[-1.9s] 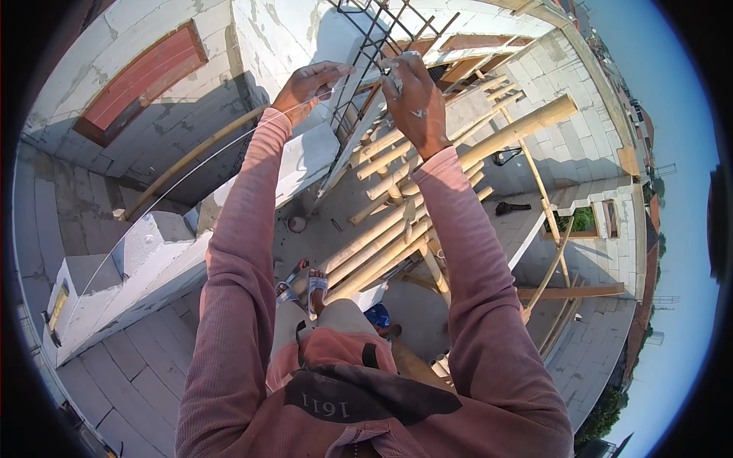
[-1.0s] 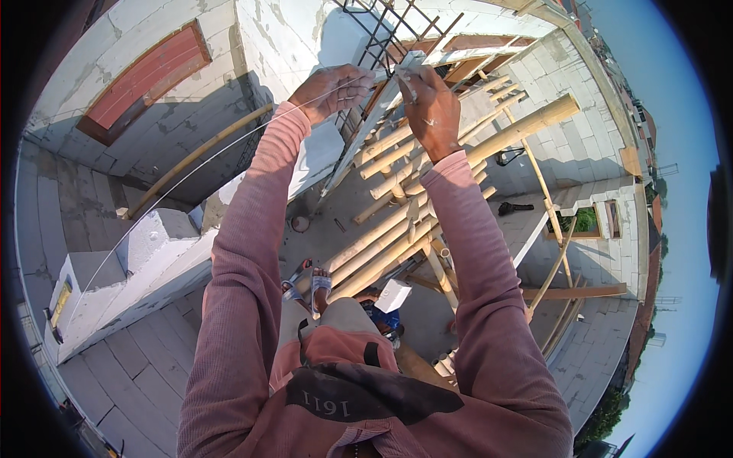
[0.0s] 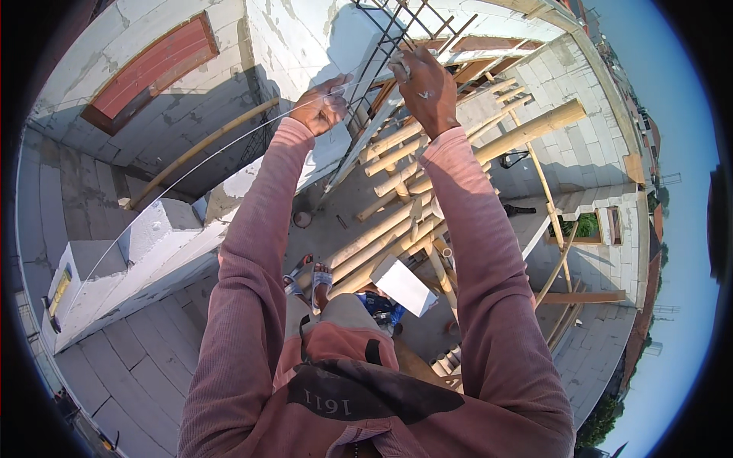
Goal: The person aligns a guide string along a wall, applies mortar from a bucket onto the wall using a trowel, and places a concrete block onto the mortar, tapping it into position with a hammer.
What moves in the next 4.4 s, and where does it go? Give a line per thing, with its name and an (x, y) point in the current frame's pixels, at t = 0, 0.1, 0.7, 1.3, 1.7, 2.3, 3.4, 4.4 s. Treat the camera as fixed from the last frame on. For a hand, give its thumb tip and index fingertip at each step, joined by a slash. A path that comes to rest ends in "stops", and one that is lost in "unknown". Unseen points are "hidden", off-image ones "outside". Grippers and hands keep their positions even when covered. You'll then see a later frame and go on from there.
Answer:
white guide string: (186, 175) (194, 170) (193, 173) (190, 172) (160, 194) stops
left hand: (338, 81)/(353, 81) (347, 103)/(360, 103) (423, 73)/(441, 71) (393, 76)/(390, 72) (393, 80)/(390, 78) (341, 243)/(332, 216) (273, 356)/(260, 348) (121, 285)/(98, 281)
right hand: (405, 70)/(407, 62) (408, 78)/(409, 70) (422, 91)/(414, 73) (402, 34)/(416, 31) (388, 17)/(389, 10) (368, 10)/(368, 10) (402, 29)/(401, 25) (430, 1)/outside

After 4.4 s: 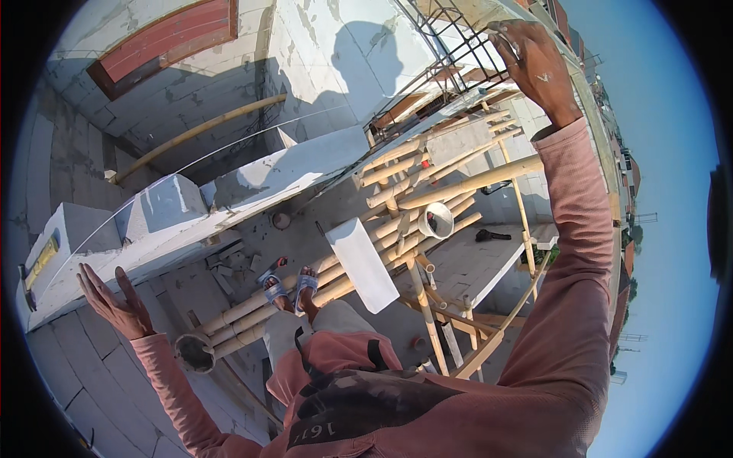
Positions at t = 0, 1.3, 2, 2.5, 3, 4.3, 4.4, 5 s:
left hand: (112, 272)/(85, 265) (100, 253)/(62, 269) (100, 251)/(67, 283) (92, 250)/(65, 282) (93, 249)/(66, 278) (92, 253)/(69, 283) (92, 253)/(69, 283) (97, 257)/(70, 280)
right hand: (495, 44)/(495, 26) (513, 74)/(519, 84) (519, 77)/(518, 72) (532, 83)/(530, 83) (523, 90)/(522, 84) (511, 76)/(512, 79) (510, 74)/(507, 76) (498, 67)/(502, 72)

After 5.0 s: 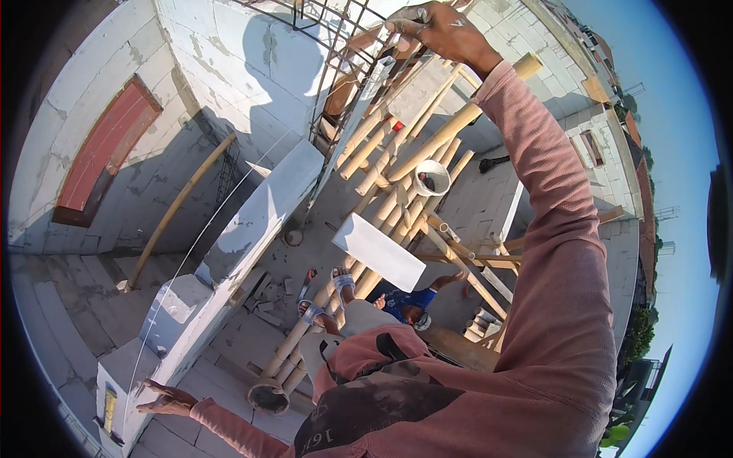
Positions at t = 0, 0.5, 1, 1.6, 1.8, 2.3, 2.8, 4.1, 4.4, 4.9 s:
left hand: (148, 379)/(138, 405) (303, 335)/(286, 328) (305, 344)/(293, 340) (330, 372)/(325, 369) (325, 373)/(321, 377) (319, 366)/(323, 367) (316, 379)/(317, 383) (172, 393)/(170, 393) (171, 393)/(169, 376) (166, 388)/(161, 366)
right hand: (396, 22)/(407, 23) (390, 33)/(400, 23) (394, 27)/(393, 14) (392, 27)/(386, 17) (395, 28)/(389, 18) (395, 24)/(391, 15) (409, 19)/(403, 8) (445, 20)/(434, 8) (449, 21)/(439, 10) (427, 16)/(425, 12)

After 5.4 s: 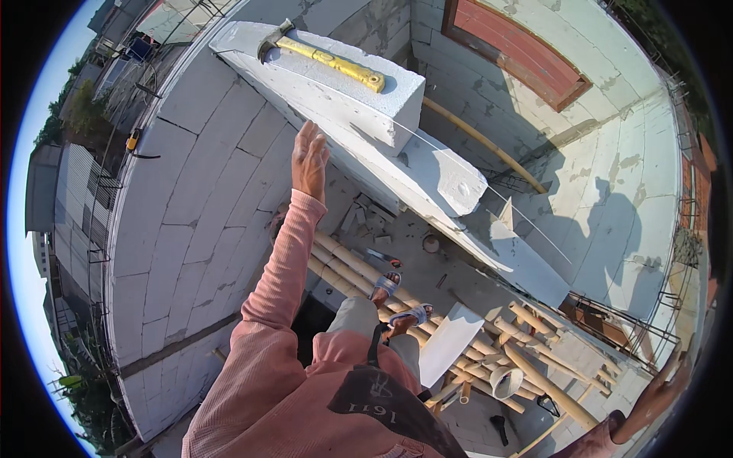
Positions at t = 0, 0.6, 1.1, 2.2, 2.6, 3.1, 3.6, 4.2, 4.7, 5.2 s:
yellow-handled claw hammer: (318, 56) (310, 51) (455, 111) (486, 114) (463, 137) (467, 124) (490, 136) (475, 339) (425, 355) (412, 340)
left hand: (320, 132)/(310, 123) (322, 161)/(293, 131) (279, 56)/(291, 31) (419, 87)/(417, 63) (418, 74)/(408, 63) (415, 87)/(409, 69) (414, 86)/(405, 78) (395, 76)/(391, 71) (364, 33)/(367, 27) (311, 306)/(307, 292)
right hand: (672, 354)/(685, 343) (345, 68)/(349, 52) (386, 7)/(394, 23) (491, 119)/(480, 133) (479, 133)/(479, 147) (480, 134)/(475, 148) (494, 148)/(484, 157) (472, 355)/(457, 353) (420, 364)/(413, 367) (406, 341)/(402, 347)

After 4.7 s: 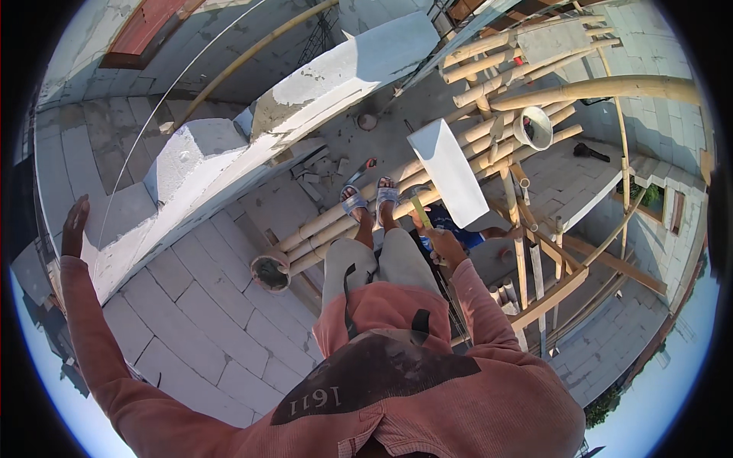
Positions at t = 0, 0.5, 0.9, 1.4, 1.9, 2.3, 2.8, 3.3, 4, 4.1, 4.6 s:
yellow-handled claw hammer: (423, 218) (423, 205) (417, 192) (422, 194) (417, 194) stops
pink mortar bucket: (270, 271) (270, 271) (270, 271) (270, 271) (270, 271) (270, 271) (275, 266) (289, 235) (326, 204) (326, 204) (329, 193)
wooden-handled trowel: (282, 271) (282, 271) (282, 271) (282, 271) (282, 271) (282, 271) (277, 257) (293, 221) (328, 217) (333, 207) (345, 205)
left hand: (83, 206)/(83, 194) (291, 310)/(281, 305) (325, 312)/(297, 290) (302, 298)/(287, 294) (270, 300)/(267, 302) (267, 294)/(266, 299) (284, 284)/(286, 282) (298, 260)/(296, 255) (322, 239)/(319, 231) (323, 236)/(319, 228) (319, 227)/(314, 218)
right hand: (427, 230)/(427, 239) (417, 213)/(424, 219) (411, 206)/(416, 210) (407, 208)/(420, 212) (379, 198)/(386, 191) (293, 266)/(301, 260) (284, 264)/(286, 259) (308, 226)/(306, 215) (345, 240)/(347, 224) (355, 223)/(358, 207) (370, 234)/(373, 219)

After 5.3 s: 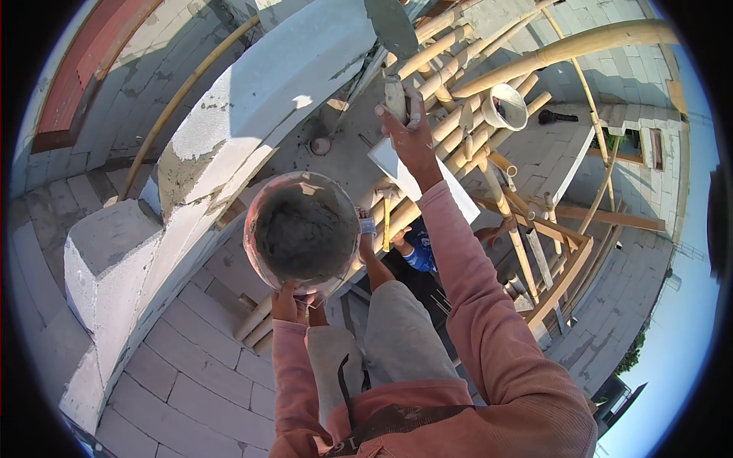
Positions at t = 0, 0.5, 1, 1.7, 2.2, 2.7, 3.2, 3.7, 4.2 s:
pink mortar bucket: (301, 232) (304, 272) (287, 282) (276, 268) (269, 252) (266, 275) (266, 298) (270, 295) (279, 268)
wooden-handled trowel: (392, 48) (349, 114) (298, 143) (302, 277) (288, 222) (269, 178) (235, 193) (316, 119) (320, 209)
left hand: (294, 281)/(286, 268) (297, 315)/(288, 302) (290, 325)/(283, 310) (277, 311)/(265, 296) (272, 296)/(267, 285) (274, 316)/(270, 304) (278, 336)/(273, 324) (280, 334)/(277, 321) (284, 309)/(274, 297)
right hand: (380, 110)/(397, 90) (364, 163)/(374, 132) (316, 193)/(322, 163) (325, 306)/(331, 285) (346, 258)/(330, 264) (302, 225)/(302, 197) (270, 235)/(263, 211) (347, 169)/(340, 140) (360, 260)/(360, 233)

